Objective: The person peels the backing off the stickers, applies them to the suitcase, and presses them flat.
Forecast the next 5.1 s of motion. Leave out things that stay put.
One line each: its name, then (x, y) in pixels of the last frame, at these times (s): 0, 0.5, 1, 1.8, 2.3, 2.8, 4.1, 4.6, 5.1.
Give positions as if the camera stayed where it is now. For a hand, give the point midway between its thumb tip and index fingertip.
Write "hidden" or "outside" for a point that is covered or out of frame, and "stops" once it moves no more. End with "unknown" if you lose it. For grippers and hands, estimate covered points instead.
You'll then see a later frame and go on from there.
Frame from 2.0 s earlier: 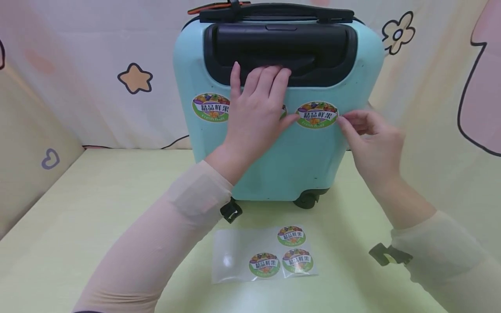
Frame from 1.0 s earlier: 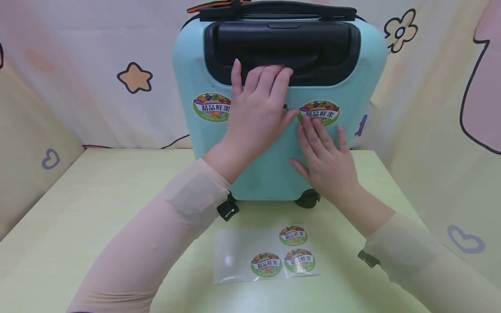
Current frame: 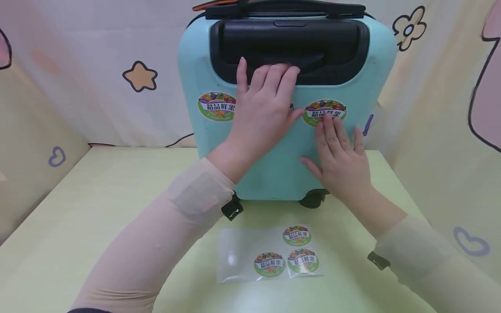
right hand: (308, 142) (316, 140) (310, 141) (300, 137) (311, 133) (315, 132) (311, 129) (318, 130) (294, 139)

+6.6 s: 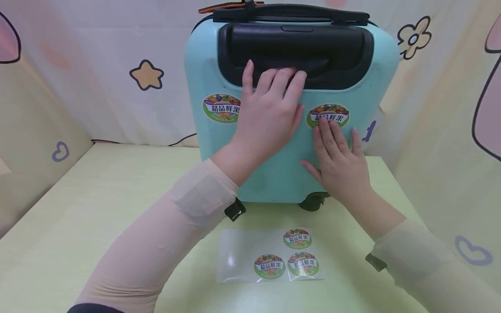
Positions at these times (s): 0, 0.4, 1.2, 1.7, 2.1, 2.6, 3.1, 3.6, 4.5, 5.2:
oval fruit sticker: (269, 266) (269, 266) (269, 266) (269, 266) (269, 266) (269, 266) (267, 252) (263, 245) (265, 245) (271, 232)
glossy white sticker backing sheet: (269, 255) (269, 255) (269, 255) (269, 255) (269, 255) (267, 252) (266, 242) (263, 233) (263, 245) (264, 247)
left hand: (301, 93) (303, 93) (282, 167) (260, 221) (255, 235) (257, 250) (267, 265) (264, 246) (264, 253) (264, 252)
right hand: (307, 146) (317, 143) (298, 177) (281, 236) (276, 251) (273, 259) (272, 248) (266, 245) (274, 241) (281, 224)

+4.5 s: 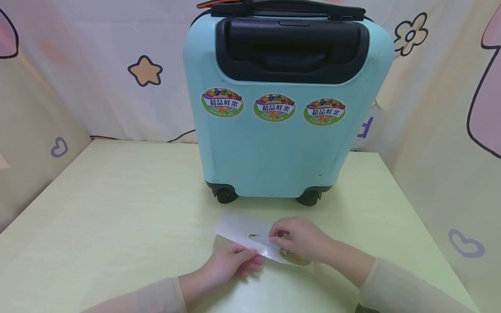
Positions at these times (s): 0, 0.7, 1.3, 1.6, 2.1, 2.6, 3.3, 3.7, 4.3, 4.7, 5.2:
oval fruit sticker: (262, 238) (269, 224) (254, 224) (256, 217) (253, 209) (253, 189) (244, 165) (232, 150) (222, 136) stops
left hand: (262, 247) (262, 246) (252, 220) (252, 214) (248, 205) (234, 185) (201, 153) (200, 134) (202, 123) (204, 120) (206, 119)
right hand: (272, 235) (279, 218) (267, 230) (270, 209) (270, 207) (272, 187) (264, 167) (253, 152) (242, 140) stops

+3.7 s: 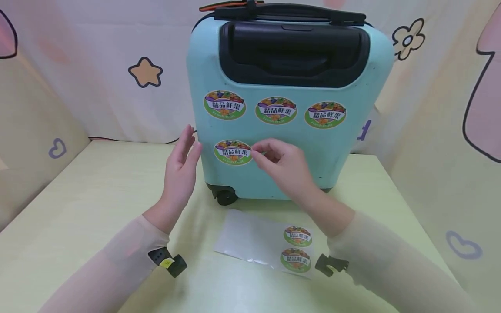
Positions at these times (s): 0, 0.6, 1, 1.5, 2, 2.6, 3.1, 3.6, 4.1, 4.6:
oval fruit sticker: (233, 152) (223, 138) (223, 136) (222, 135) stops
left hand: (202, 136) (203, 125) (206, 122) (207, 121) (209, 118) (215, 130) (230, 149) (229, 149) (232, 146) (239, 149)
right hand: (254, 154) (244, 142) (242, 140) (241, 139) (242, 139) (242, 138) (243, 137) (246, 132) (268, 89) (265, 84)

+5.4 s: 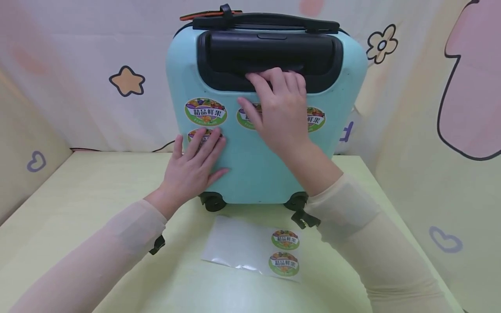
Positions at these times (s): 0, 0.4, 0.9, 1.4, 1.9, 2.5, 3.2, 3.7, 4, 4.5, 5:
left hand: (232, 155) (235, 156) (234, 155) (205, 118) (201, 113) (205, 116) (206, 123) (194, 120) (195, 123) (199, 128) (190, 127)
right hand: (247, 91) (247, 91) (246, 91) (246, 91) (244, 89) (244, 90) (244, 90) (244, 90) (244, 90) (245, 89) (248, 104)

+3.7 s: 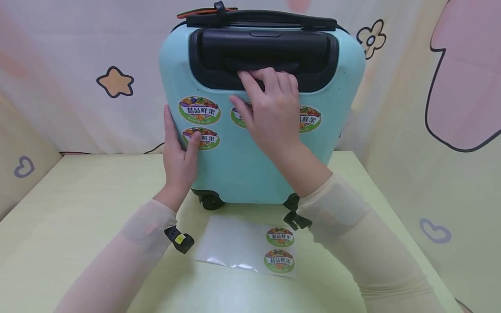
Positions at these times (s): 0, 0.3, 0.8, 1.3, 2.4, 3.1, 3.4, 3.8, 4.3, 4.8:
oval fruit sticker: (279, 261) (279, 261) (279, 261) (279, 261) (279, 261) (272, 257) (269, 247) (271, 243) (272, 244) (271, 235)
glossy white sticker backing sheet: (246, 245) (246, 245) (246, 245) (246, 245) (246, 245) (241, 243) (240, 233) (240, 229) stops
left hand: (189, 121) (189, 123) (193, 128) (185, 127) (238, 239) (270, 262) (267, 244) (266, 238) stops
right hand: (239, 89) (239, 89) (240, 88) (243, 103) (277, 256) (269, 247) (267, 243) (267, 241) (267, 240) (273, 228)

